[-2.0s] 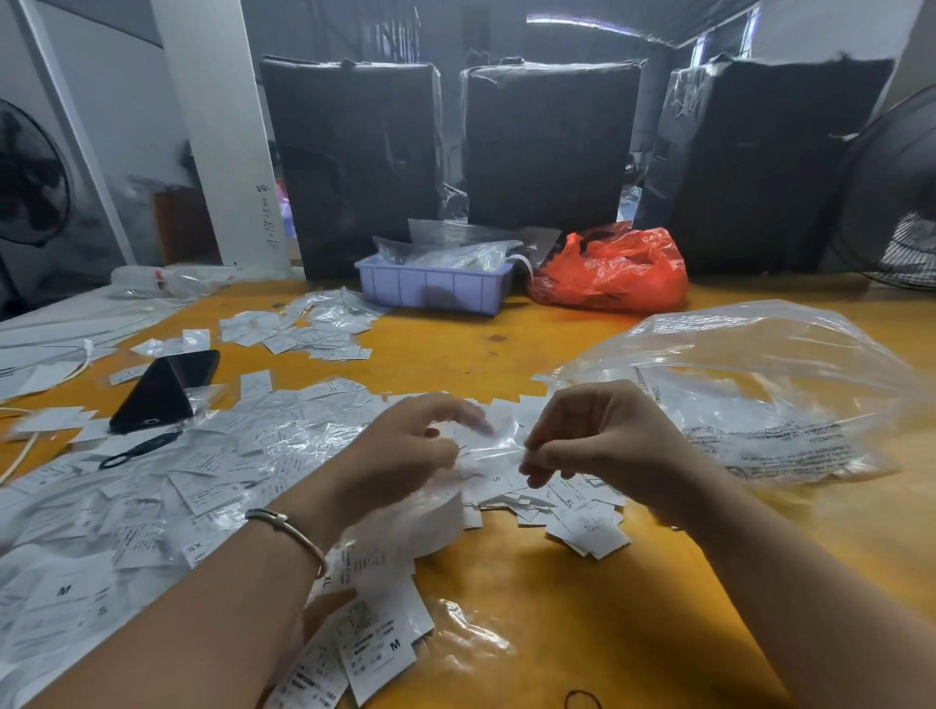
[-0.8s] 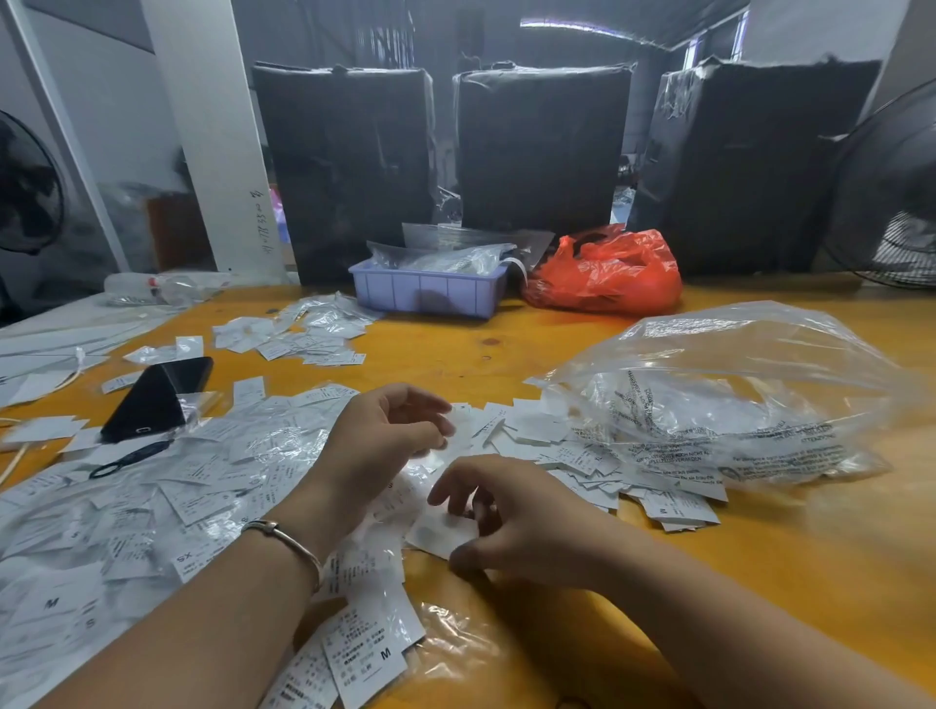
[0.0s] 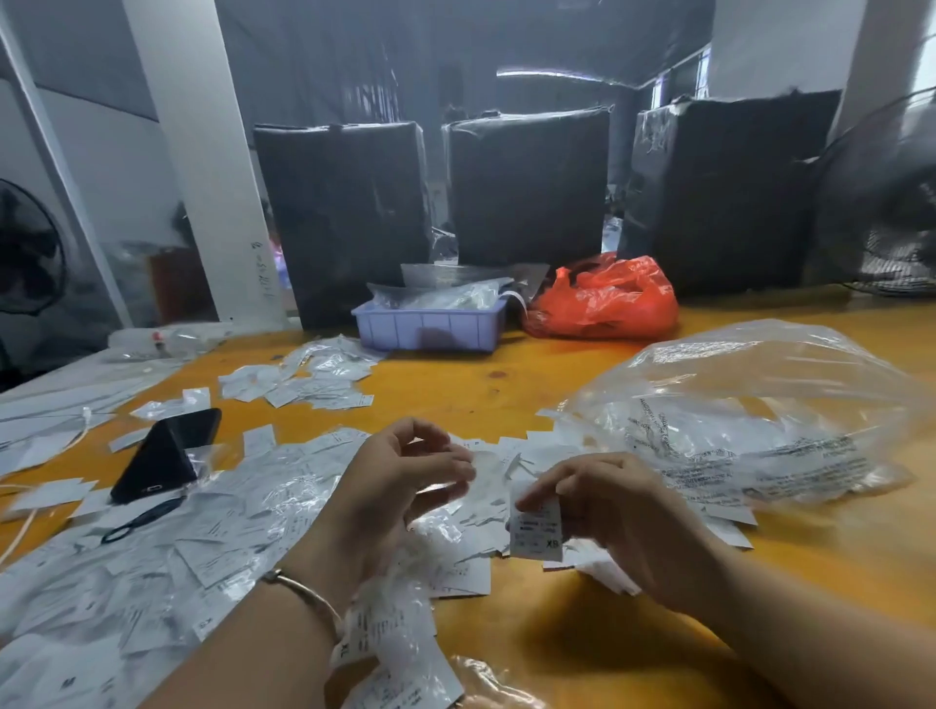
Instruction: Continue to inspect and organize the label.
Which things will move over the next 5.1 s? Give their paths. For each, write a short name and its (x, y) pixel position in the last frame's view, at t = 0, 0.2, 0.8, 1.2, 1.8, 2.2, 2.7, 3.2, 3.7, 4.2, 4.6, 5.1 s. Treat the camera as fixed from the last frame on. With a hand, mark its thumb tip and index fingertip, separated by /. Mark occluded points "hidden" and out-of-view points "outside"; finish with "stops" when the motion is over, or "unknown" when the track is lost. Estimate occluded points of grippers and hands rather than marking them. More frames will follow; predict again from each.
white XS size label: (535, 528) (551, 512) (558, 521) (562, 526) (571, 475) (544, 467) (557, 518) (597, 420) (558, 458) (578, 453) (565, 480) (544, 475)
small clear plastic pouch: (475, 471) (498, 465) (521, 503) (526, 508) (531, 505) (524, 508) (531, 464) (519, 487) (536, 521) (536, 523) (539, 531) (531, 523)
left hand: (471, 475)/(451, 442) (491, 471)/(498, 446) (540, 511)/(529, 506) (530, 509)/(527, 522) (533, 507)/(516, 513) (536, 508)/(517, 502) (536, 470)/(520, 425) (528, 495)/(514, 501) (546, 522)/(530, 519) (543, 530)/(527, 535) (546, 529)/(533, 538) (529, 522)/(535, 526)
right hand: (552, 493)/(527, 517) (530, 486)/(524, 493) (524, 496)/(532, 507) (538, 501)/(540, 507) (565, 457)/(551, 454) (536, 481)/(524, 481) (539, 489)/(530, 505) (598, 421)/(608, 355) (574, 446)/(569, 379) (599, 448)/(578, 385) (587, 474)/(545, 434) (564, 459)/(542, 450)

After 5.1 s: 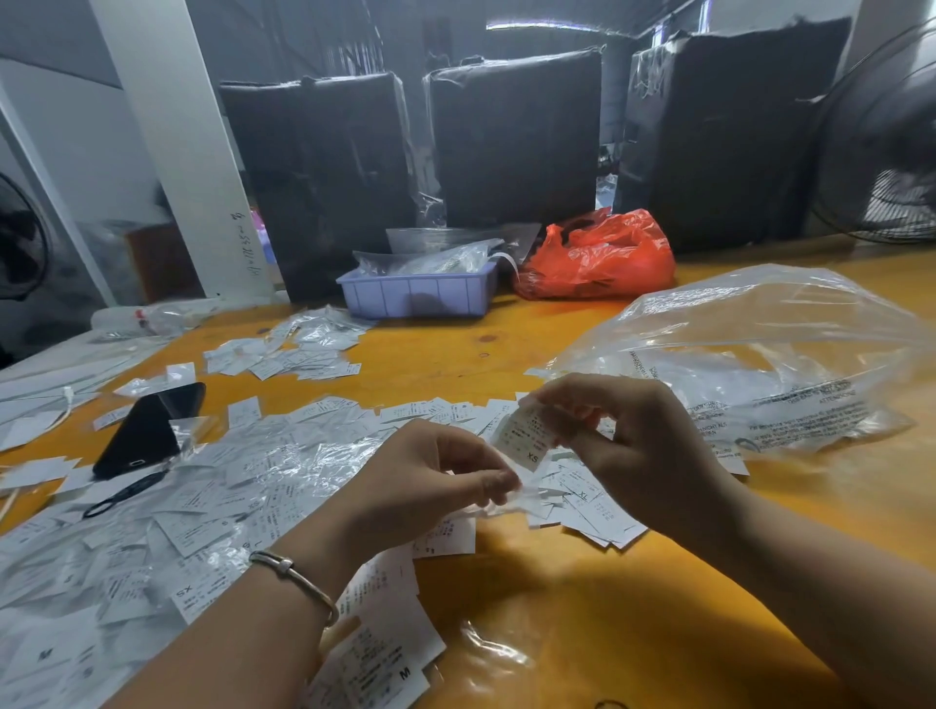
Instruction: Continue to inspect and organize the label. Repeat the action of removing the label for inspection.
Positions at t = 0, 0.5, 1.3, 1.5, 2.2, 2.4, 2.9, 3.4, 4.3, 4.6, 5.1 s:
white XS size label: (526, 433) (526, 447) (492, 495) (478, 481) hidden hidden hidden hidden hidden hidden hidden
small clear plastic pouch: (515, 482) (515, 471) (493, 489) (480, 477) hidden hidden hidden hidden hidden hidden hidden
small clear plastic pouch: hidden hidden hidden hidden hidden hidden (511, 446) (512, 455) (485, 436) (471, 421) (479, 439)
left hand: (512, 481)/(518, 485) (516, 472)/(512, 483) (515, 469)/(511, 477) (495, 452)/(500, 445) (407, 446)/(419, 422) (434, 432)/(446, 412) (521, 445)/(516, 375) (521, 470)/(518, 422) (472, 445)/(476, 434) (474, 415)/(475, 422) (487, 445)/(467, 445)
right hand: (547, 416)/(524, 407) (532, 427)/(532, 417) (515, 445)/(507, 457) (546, 406)/(555, 425) (688, 395)/(672, 405) (687, 361)/(688, 368) (535, 451)/(530, 445) (544, 439)/(533, 424) (509, 512)/(503, 468) (504, 494)/(494, 475) (536, 470)/(529, 473)

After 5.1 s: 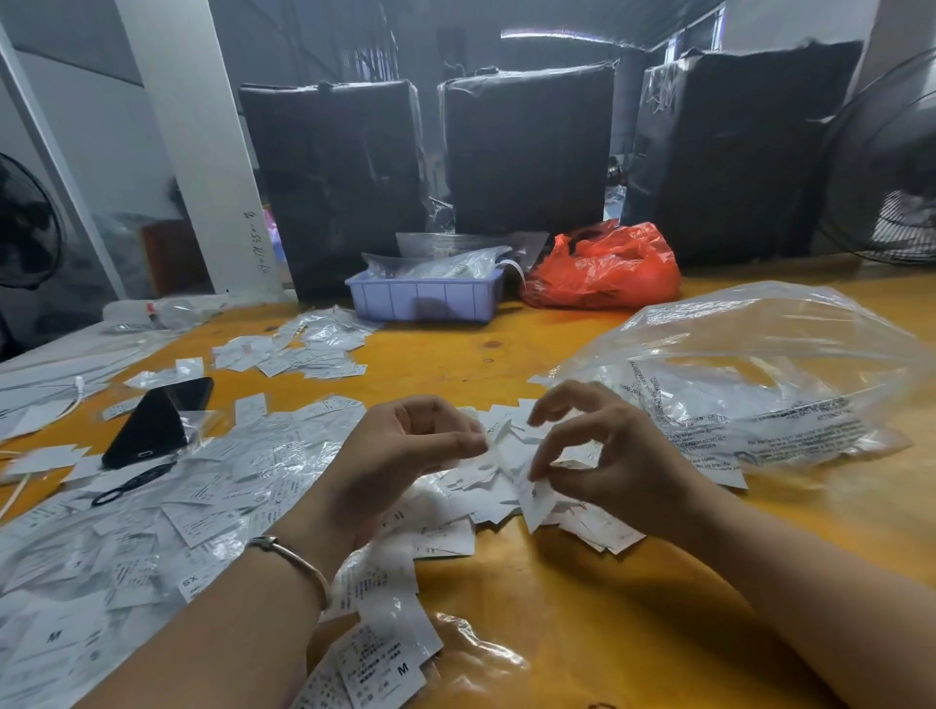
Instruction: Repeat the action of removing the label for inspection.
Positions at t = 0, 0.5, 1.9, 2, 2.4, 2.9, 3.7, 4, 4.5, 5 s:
white printed size label: (535, 494) (556, 415) (555, 492) (550, 483) (547, 433) (592, 377) (567, 426) (557, 448) (524, 470) (509, 484)
small clear plastic pouch: (483, 443) (490, 438) (514, 474) (512, 467) (518, 487) (515, 472) (524, 487) (524, 491) (521, 479) (509, 481)
left hand: (490, 449)/(470, 449) (491, 429)/(485, 443) (523, 466)/(523, 486) (514, 456)/(520, 489) (520, 479)/(518, 482) (524, 481)/(512, 474) (529, 488)/(523, 484) (531, 492)/(520, 493) (528, 476)/(519, 487) (524, 469)/(519, 480)
right hand: (537, 476)/(530, 478) (577, 410)/(554, 422) (521, 455)/(536, 464) (532, 442)/(534, 451) (544, 432)/(537, 416) (568, 394)/(595, 291) (548, 433)/(523, 385) (536, 462)/(505, 417) (544, 437)/(539, 412) (541, 448)/(525, 441)

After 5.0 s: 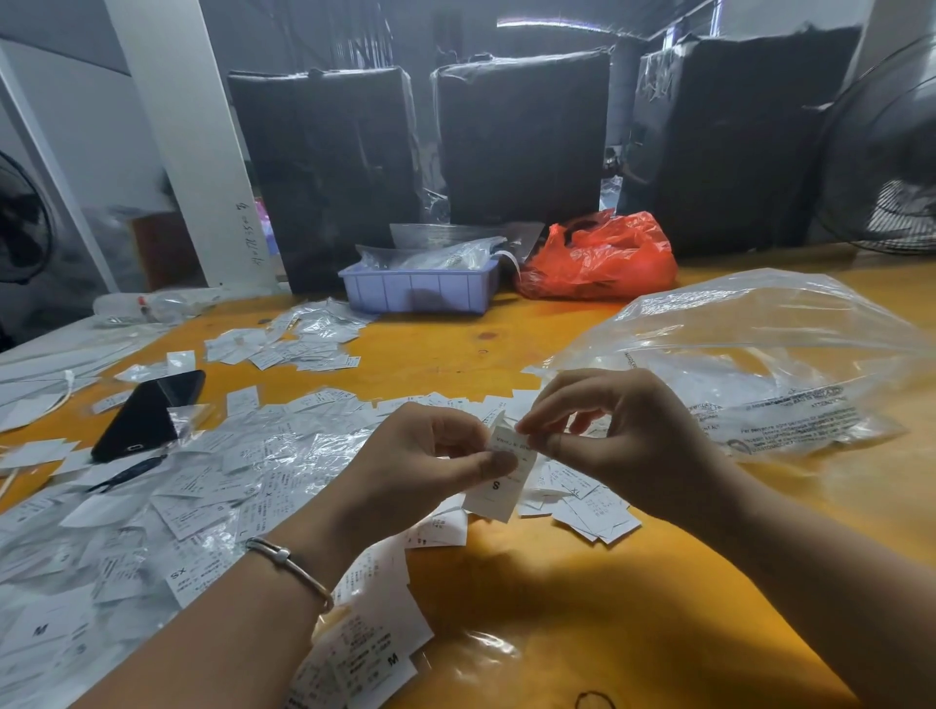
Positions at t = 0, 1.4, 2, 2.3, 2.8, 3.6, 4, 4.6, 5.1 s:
white printed size label: hidden hidden hidden hidden hidden hidden (537, 418) (520, 429) (516, 499)
small clear plastic pouch: hidden hidden hidden hidden (524, 422) (471, 425) (467, 427) (483, 433) (487, 445)
left hand: (515, 459)/(510, 470) (365, 447)/(419, 442) (433, 428)/(452, 437) (444, 429)/(456, 435) (513, 417)/(492, 365) (466, 413)/(474, 413) (459, 418)/(473, 405) (498, 459)/(498, 392) (517, 475)/(512, 432)
right hand: (533, 437)/(517, 430) (668, 398)/(683, 390) (677, 396)/(679, 394) (677, 371)/(676, 374) (546, 434)/(548, 410) (508, 467)/(504, 448) (564, 389)/(557, 402) (530, 410)/(519, 410) (510, 455)/(510, 468)

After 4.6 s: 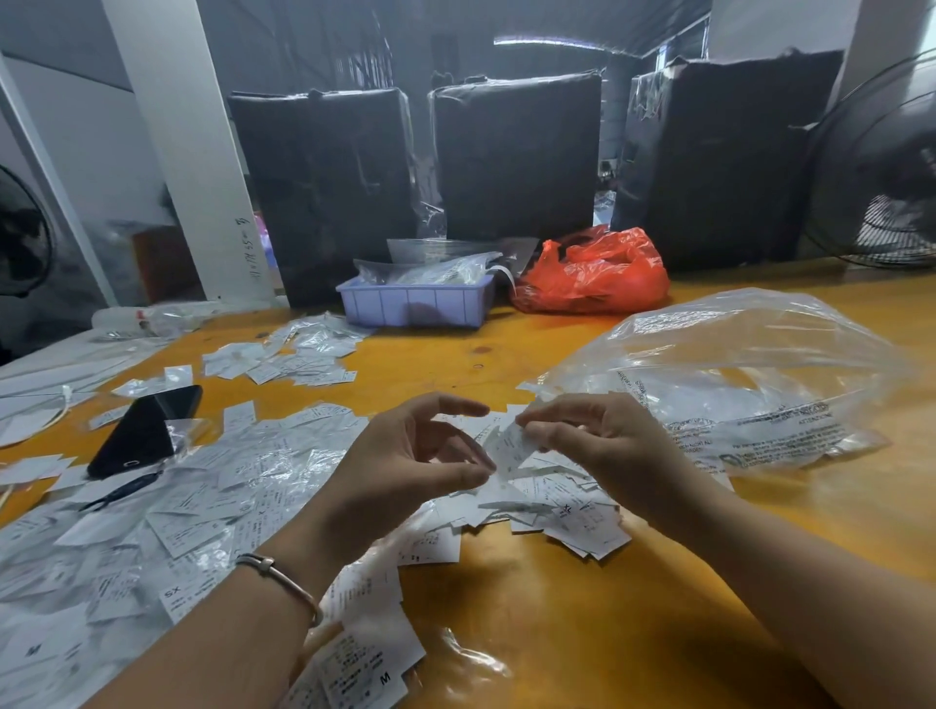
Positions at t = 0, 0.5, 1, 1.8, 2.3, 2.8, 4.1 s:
white printed size label: (512, 446) (507, 516) (518, 508) (522, 489) (571, 351) (542, 388) (491, 463)
small clear plastic pouch: (475, 450) (479, 462) (495, 459) (510, 527) (501, 472) (493, 462) (489, 466)
left hand: (490, 476)/(490, 410) (508, 493)/(503, 450) (506, 474)/(491, 478) (518, 533)/(506, 536) (505, 474)/(493, 474) (502, 464)/(489, 460) (495, 457)/(496, 460)
right hand: (521, 427)/(511, 427) (502, 473)/(502, 485) (508, 463)/(513, 478) (510, 467)/(517, 475) (582, 353)/(599, 285) (548, 379)/(553, 347) (527, 434)/(522, 427)

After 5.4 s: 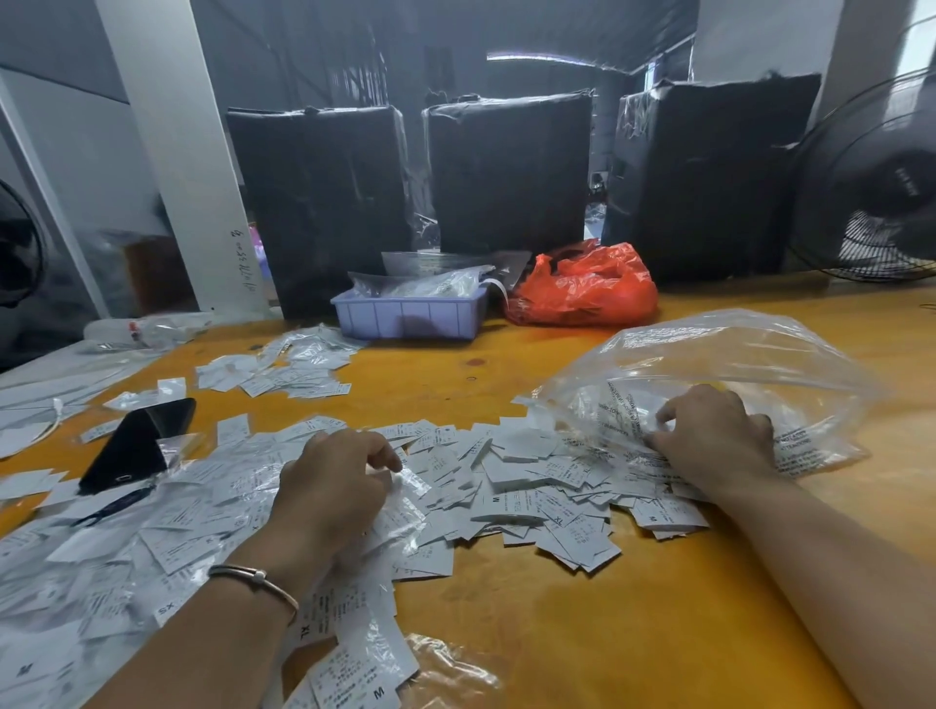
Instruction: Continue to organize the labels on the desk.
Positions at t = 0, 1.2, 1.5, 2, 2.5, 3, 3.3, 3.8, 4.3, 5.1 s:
white M size label: hidden hidden hidden hidden hidden (513, 477) (522, 476) (533, 487) (555, 471) (541, 390)
small clear plastic pouch: hidden (523, 461) (499, 478) (489, 478) (448, 454) (453, 456) (458, 450) (464, 456) (467, 462) (483, 468)
left hand: (382, 465)/(400, 466) (498, 515)/(492, 405) (500, 514)/(522, 429) (485, 491)/(486, 472) (451, 437)/(445, 453) (439, 466)/(448, 436) (434, 446)/(466, 461) (465, 467)/(462, 468) (474, 469)/(470, 461) (487, 479)/(466, 474)
right hand: (648, 425)/(658, 420) (543, 446)/(547, 454) (518, 460)/(519, 472) (510, 462)/(519, 473) (489, 512)/(491, 483) (521, 469)/(519, 471) (529, 471)/(523, 469) (548, 491)/(538, 449) (560, 461)/(566, 449) (527, 408)/(548, 317)

